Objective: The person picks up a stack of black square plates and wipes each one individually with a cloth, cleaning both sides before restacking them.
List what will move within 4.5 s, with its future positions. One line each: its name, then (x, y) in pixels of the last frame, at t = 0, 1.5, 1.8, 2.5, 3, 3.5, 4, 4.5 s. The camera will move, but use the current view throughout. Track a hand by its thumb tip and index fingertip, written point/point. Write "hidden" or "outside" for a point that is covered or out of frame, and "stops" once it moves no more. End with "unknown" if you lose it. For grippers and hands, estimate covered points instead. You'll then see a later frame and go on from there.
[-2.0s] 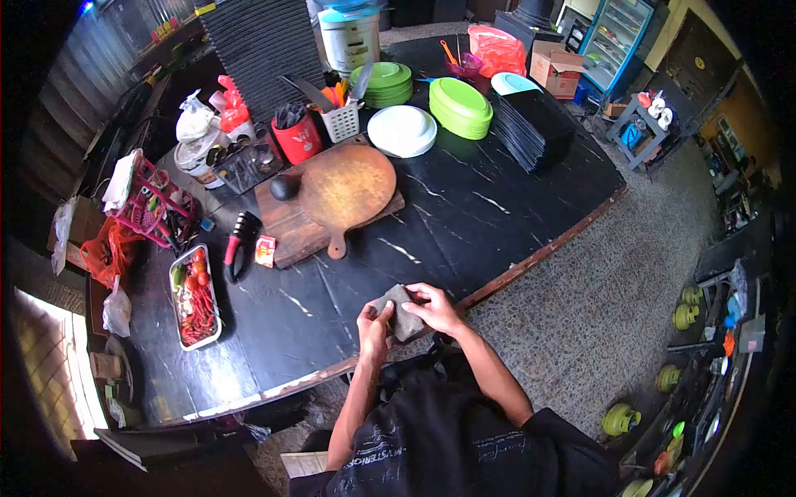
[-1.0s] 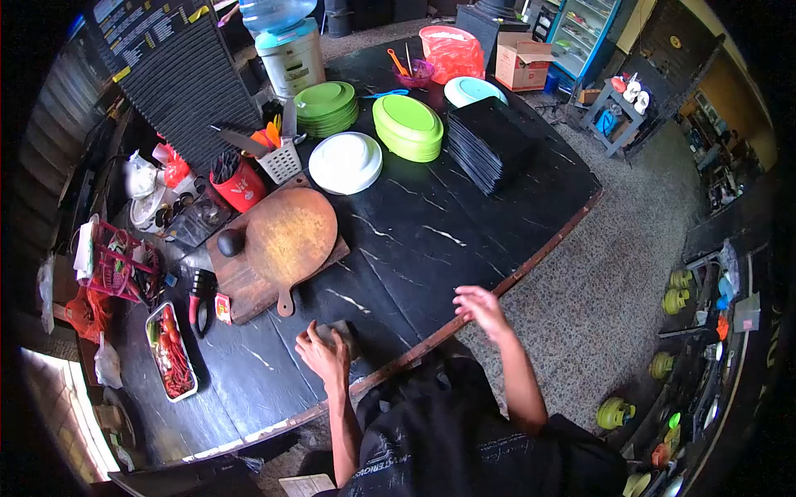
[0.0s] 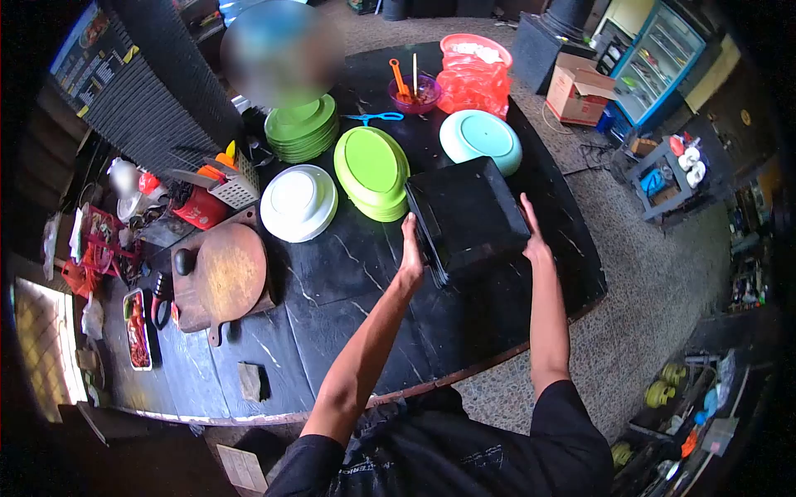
grey folded cloth: (251, 380) (251, 380) (251, 380) (256, 379) (218, 411) (347, 374) (361, 342) (321, 347)
stack of black square plates: (466, 217) (291, 347) (263, 355) (263, 362) stops
black square plate: hidden (284, 350) (255, 359) (257, 359) (257, 359) (266, 352) (240, 352) (239, 347)
left hand: (411, 215)/(414, 218) (238, 353)/(258, 346) (213, 354)/(236, 346) (247, 390)/(233, 380) (203, 428)/(194, 411) (221, 367)/(201, 361) (200, 377)/(199, 369) (199, 377)/(198, 377)
right hand: (527, 199)/(509, 196) (337, 319)/(327, 334) (310, 337)/(298, 340) (355, 380)/(358, 367) (250, 461)/(255, 413) (333, 390)/(330, 373) (346, 354)/(352, 334) (332, 375)/(306, 371)

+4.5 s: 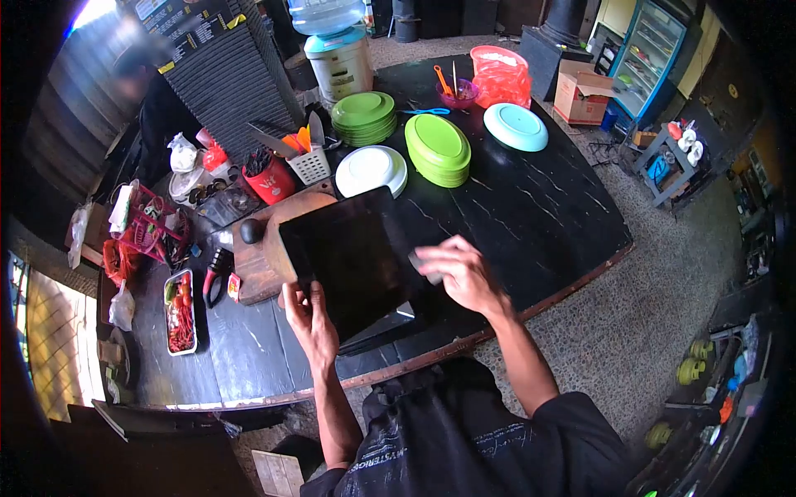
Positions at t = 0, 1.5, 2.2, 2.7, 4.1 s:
grey folded cloth: (427, 265) (374, 243) (399, 233) (459, 185) (392, 289)
black square plate: (350, 263) (422, 256) (431, 282) (438, 287) (401, 269)
left hand: (315, 281)/(310, 284) (377, 278)/(373, 254) (383, 287)/(380, 261) (394, 289)/(394, 263) (361, 283)/(361, 257)
right hand: (450, 273)/(427, 270) (383, 264)/(370, 225) (396, 268)/(369, 255) (462, 183)/(451, 156) (398, 300)/(380, 282)

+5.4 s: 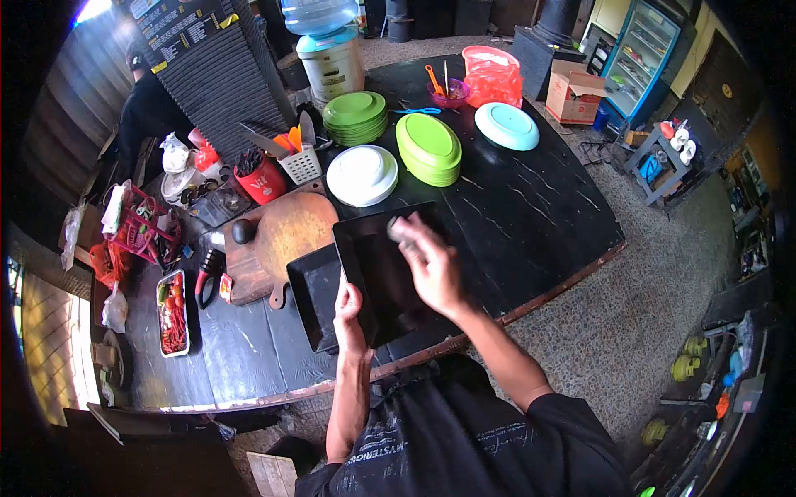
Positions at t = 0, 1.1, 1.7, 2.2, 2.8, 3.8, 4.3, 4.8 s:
grey folded cloth: (400, 231) (396, 301) (531, 232) (469, 246) (490, 269) (424, 298) (480, 287) (445, 261)
black square plate: (393, 273) (369, 260) (447, 256) (445, 271) (427, 265) (429, 258) (417, 253) (437, 266)
left hand: (355, 289)/(349, 264) (320, 279)/(320, 257) (391, 265)/(396, 249) (417, 269)/(433, 266) (390, 258)/(402, 250) (366, 260)/(401, 257) (353, 253)/(382, 243) (387, 261)/(411, 254)
right hand: (409, 247)/(402, 225) (392, 327)/(374, 307) (514, 228)/(511, 225) (471, 255)/(469, 229) (488, 268)/(480, 256) (420, 316)/(401, 308) (477, 297)/(468, 286) (451, 275)/(439, 249)

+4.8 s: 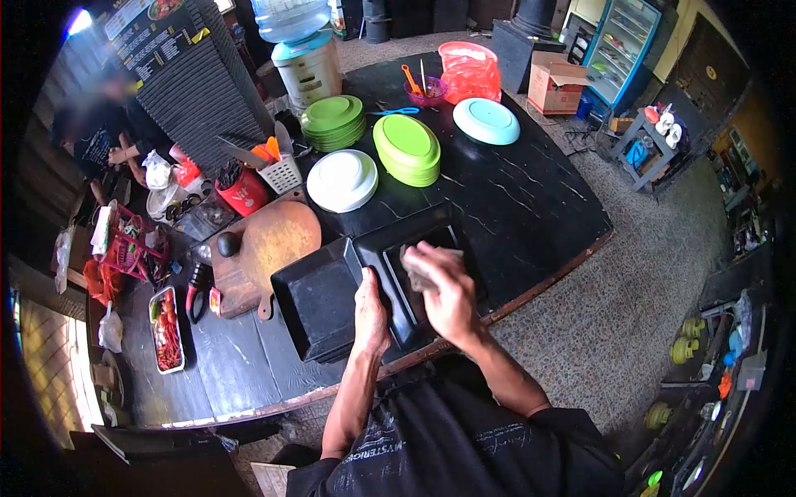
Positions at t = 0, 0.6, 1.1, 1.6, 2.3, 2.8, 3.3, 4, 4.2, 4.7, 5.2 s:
grey folded cloth: (423, 265) (446, 230) (400, 265) (418, 318) (466, 249) (531, 302) (526, 271) (517, 226) (523, 233) (516, 274) (403, 278)
black square plate: (417, 270) (421, 290) (425, 283) (415, 261) (414, 272) (460, 268) (468, 253) (468, 222) (466, 221) stops
left hand: (365, 268)/(390, 260) (373, 274)/(399, 268) (377, 273)/(396, 261) (347, 263)/(377, 252) (349, 266)/(379, 257) (406, 259)/(427, 255) (435, 246)/(432, 246) (458, 228)/(431, 224) (456, 231)/(437, 229) (457, 233)/(439, 221) (294, 313)/(279, 318)
right hand: (430, 279)/(415, 253) (445, 231)/(445, 213) (410, 284)/(384, 264) (413, 342)/(399, 330) (470, 248)/(467, 229) (544, 281)/(537, 276) (515, 258)/(514, 257) (507, 222)/(509, 223) (515, 223)/(518, 227) (509, 251)/(510, 248) (395, 274)/(396, 266)

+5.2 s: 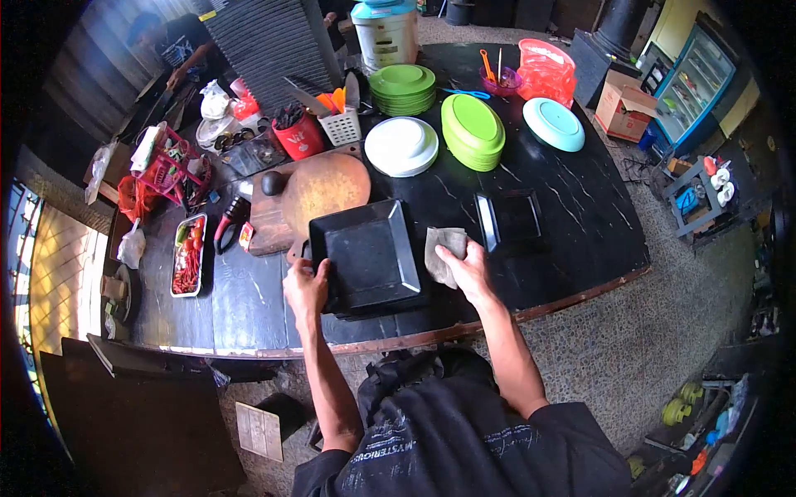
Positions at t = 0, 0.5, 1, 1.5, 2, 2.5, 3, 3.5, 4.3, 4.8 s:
grey folded cloth: (444, 253) (459, 278) (482, 208) (361, 241) (426, 204) (382, 282) (426, 208) (420, 266) (392, 283) (444, 200)
black square plate: (364, 255) (370, 252) (385, 246) (422, 233) (415, 249) (387, 225) (420, 247) (398, 238) (395, 238) (418, 252)
left hand: (326, 262)/(308, 264) (317, 257)/(306, 261) (326, 251)/(331, 232) (353, 251)/(369, 235) (367, 249)/(374, 223) (325, 241)/(339, 216) (365, 250)/(369, 223) (344, 252)/(346, 225) (333, 257)/(339, 233) (359, 258)/(361, 230)
right hand: (438, 246)/(440, 239) (456, 267)/(460, 260) (480, 204)/(488, 195) (375, 250)/(358, 224) (426, 213)/(424, 185) (392, 299)/(366, 285) (447, 215)/(420, 195) (433, 281)/(422, 248) (407, 294)/(385, 279) (457, 217)/(445, 191)

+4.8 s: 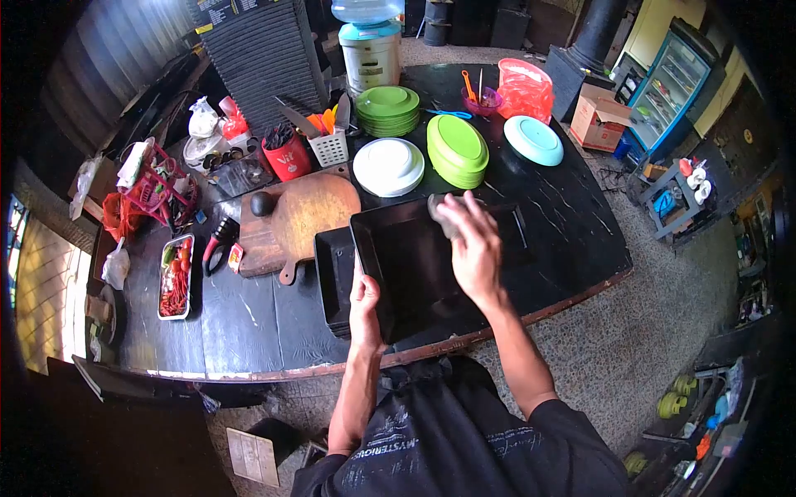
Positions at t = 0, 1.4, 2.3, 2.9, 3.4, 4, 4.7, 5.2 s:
grey folded cloth: (444, 215) (542, 229) (477, 238) (476, 261) (467, 312) (460, 286) (497, 262) (439, 300)
black square plate: (414, 267) (450, 270) (447, 268) (427, 259) (459, 274) (471, 283) (460, 285) (443, 269)
left hand: (365, 274)/(362, 247) (384, 260)/(414, 254) (396, 257)/(424, 251) (374, 254)/(405, 245) (412, 261)/(438, 261) (421, 269)/(445, 269) (412, 270)/(434, 268) (388, 268)/(417, 267)
right hand: (456, 231)/(446, 206) (533, 228)/(536, 217) (482, 249)/(482, 223) (477, 262)/(475, 242) (479, 319)/(461, 298) (469, 295)/(459, 271) (495, 267)/(494, 242) (448, 309)/(432, 286)

